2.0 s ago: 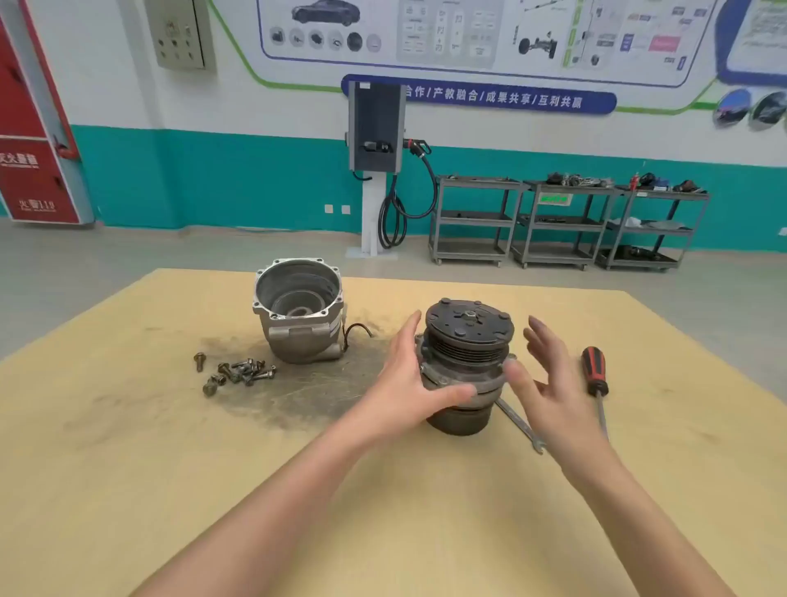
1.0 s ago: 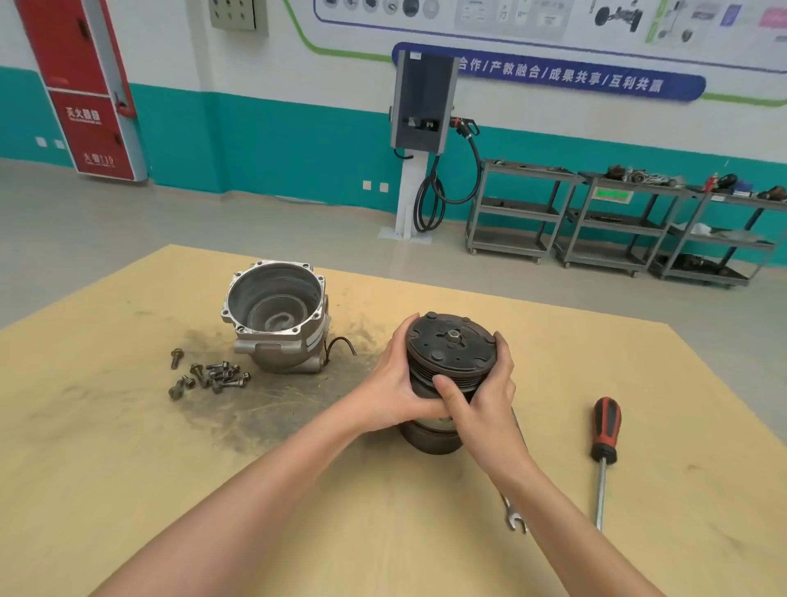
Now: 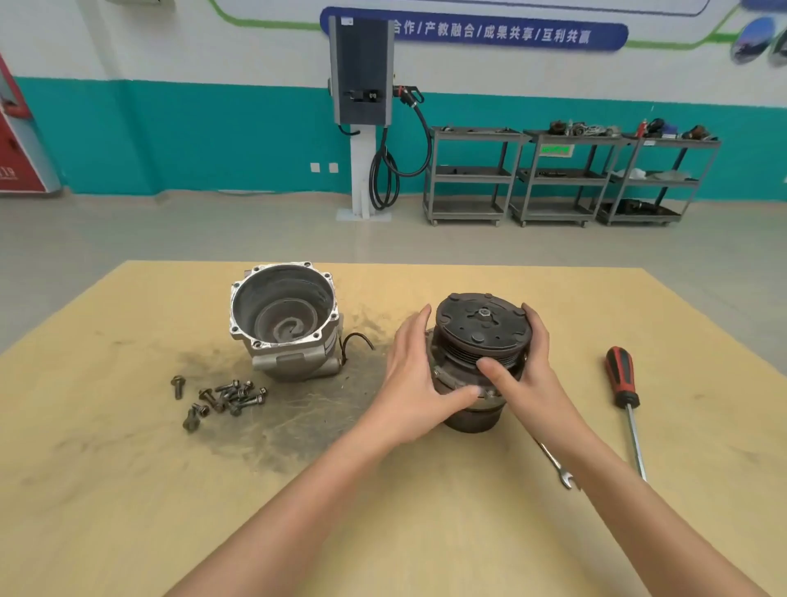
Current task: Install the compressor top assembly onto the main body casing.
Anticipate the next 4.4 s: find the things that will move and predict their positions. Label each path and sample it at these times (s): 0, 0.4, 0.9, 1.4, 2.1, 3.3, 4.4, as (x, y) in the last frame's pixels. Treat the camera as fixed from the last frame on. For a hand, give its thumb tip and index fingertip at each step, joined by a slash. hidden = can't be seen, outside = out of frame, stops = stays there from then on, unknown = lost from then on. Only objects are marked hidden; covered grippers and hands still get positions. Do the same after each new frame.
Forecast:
bunch of metal bolts: (221, 399) (221, 399) (249, 395) (307, 406) (457, 449) hidden (545, 430)
left hand: (478, 383)/(431, 301) (159, 362)/(150, 337) (243, 377)/(244, 399) (315, 402)/(305, 383) (465, 451)/(459, 426) (574, 431)/(560, 390) (317, 358)/(306, 335)
right hand: (478, 362)/(518, 303) (477, 359)/(519, 302) (476, 358)/(517, 302) (477, 358)/(519, 302) (485, 356)/(512, 302) (488, 354)/(507, 299) (426, 319)/(449, 282)

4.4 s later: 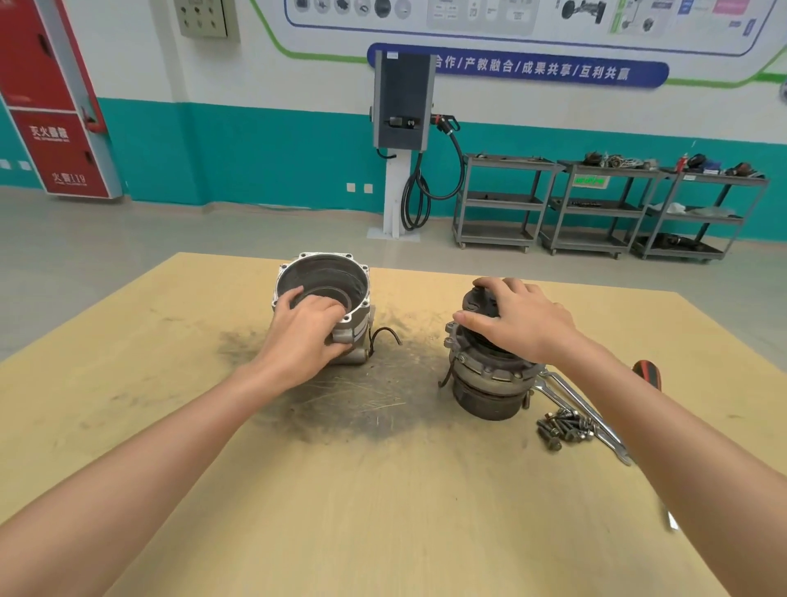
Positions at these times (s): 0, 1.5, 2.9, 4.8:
compressor top assembly with black pulley: (492, 351) (497, 353) (499, 351) (532, 276)
silver compressor body casing: (326, 310) (368, 358) (365, 352) (337, 329)
left hand: (347, 342)/(338, 320) (332, 387)/(323, 279) (323, 305)/(324, 288) (586, 341)/(494, 308)
right hand: (453, 309)/(476, 280) (464, 321)/(475, 282) (464, 332)/(476, 281) unknown

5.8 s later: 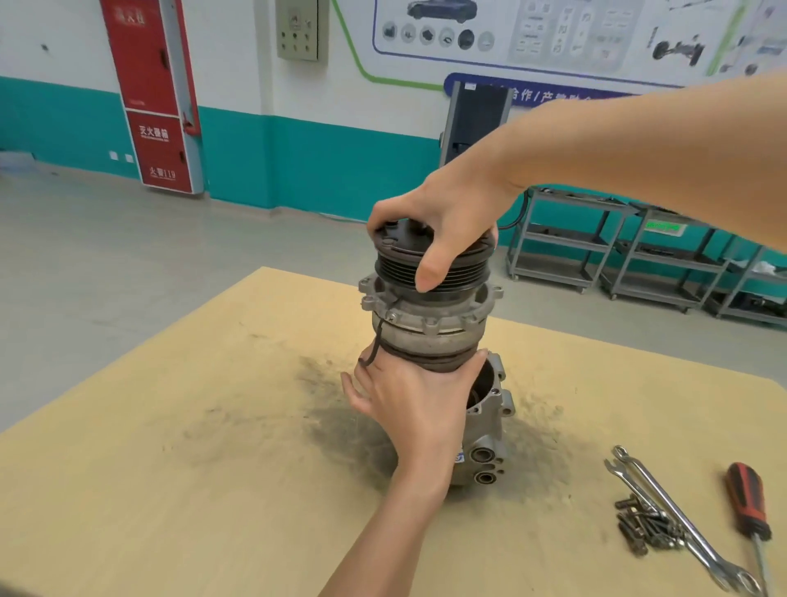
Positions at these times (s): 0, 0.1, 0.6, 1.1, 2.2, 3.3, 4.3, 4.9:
compressor top assembly with black pulley: (430, 298) (429, 305) (450, 326) (473, 344) (514, 363) (533, 362) stops
silver compressor body casing: (477, 425) (477, 425) (477, 425) (466, 432) (496, 439) (507, 437) (490, 438) (494, 443)
left hand: (484, 349)/(398, 333) (480, 355)/(395, 340) (495, 374)/(412, 338) (459, 460)/(375, 369) (488, 471)/(452, 379) (486, 431)/(454, 334) (488, 407)/(452, 358) (495, 410)/(457, 362)
right hand: (420, 296)/(384, 248) (417, 304)/(381, 259) (433, 314)/(402, 284) (466, 339)/(429, 302) (514, 376)/(464, 316) (507, 371)/(568, 290) (504, 377)/(485, 313) (516, 383)/(487, 318)

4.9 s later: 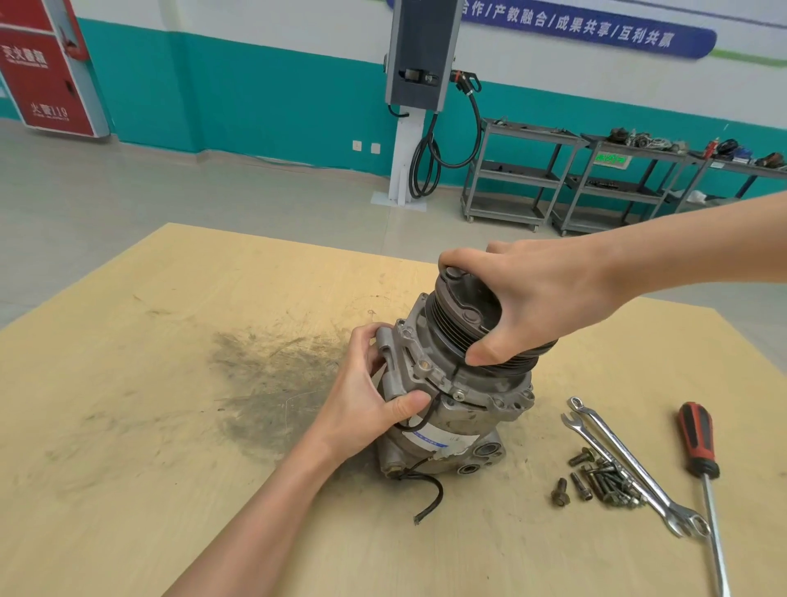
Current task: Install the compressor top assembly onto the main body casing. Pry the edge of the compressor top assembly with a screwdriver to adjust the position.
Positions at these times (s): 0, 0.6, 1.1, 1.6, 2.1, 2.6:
compressor top assembly with black pulley: (477, 335) (480, 337) (506, 337) (476, 342) hidden hidden
left hand: (438, 393)/(396, 329) (445, 395)/(402, 325) (453, 344)/(403, 221) (537, 377)/(575, 309) unknown
right hand: (462, 360)/(427, 275) (463, 356)/(436, 263) (687, 334)/(672, 318) (680, 434)/(703, 442) unknown

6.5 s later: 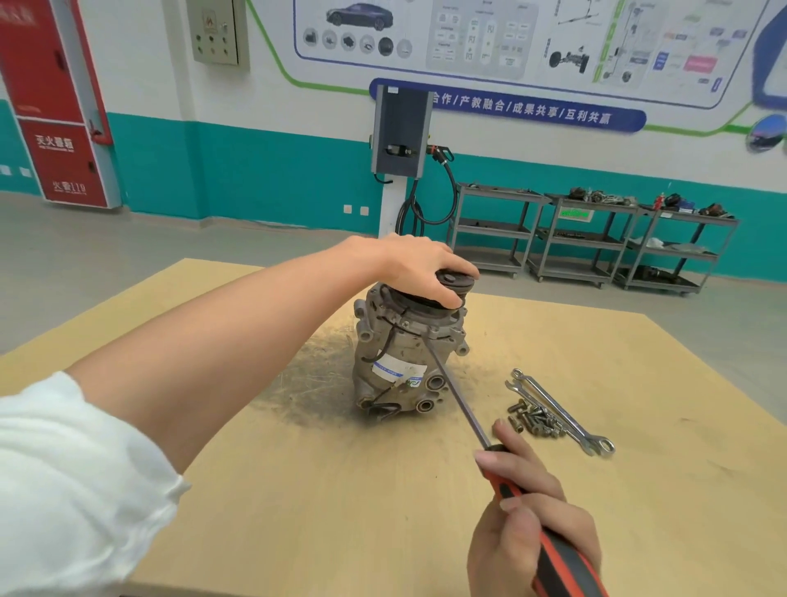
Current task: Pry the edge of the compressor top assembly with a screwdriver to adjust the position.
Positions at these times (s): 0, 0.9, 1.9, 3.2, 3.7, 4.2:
red and black screwdriver: hidden hidden (561, 411) (555, 363) (580, 377) (585, 331)

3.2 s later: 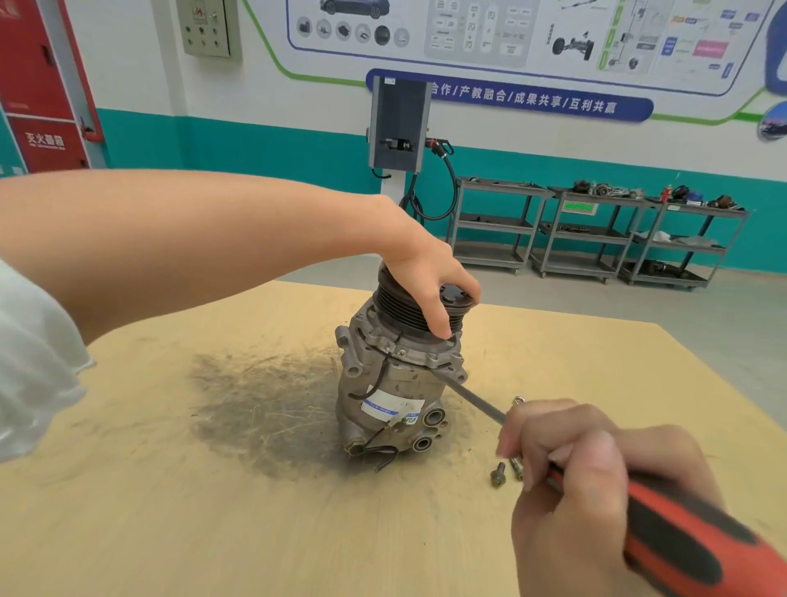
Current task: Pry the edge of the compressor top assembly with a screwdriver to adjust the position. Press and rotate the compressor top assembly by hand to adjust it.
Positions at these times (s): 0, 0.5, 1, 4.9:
compressor top assembly with black pulley: (416, 318) (414, 320) (415, 319) (425, 300)
red and black screwdriver: (572, 478) (606, 493) (611, 421) (672, 349)
left hand: (454, 329)/(471, 298) (455, 329)/(473, 294) (456, 328)/(474, 294) (468, 314)/(474, 295)
right hand: (576, 431)/(554, 469) (625, 452)/(568, 410) (632, 369)/(623, 374) (717, 280)/(710, 315)

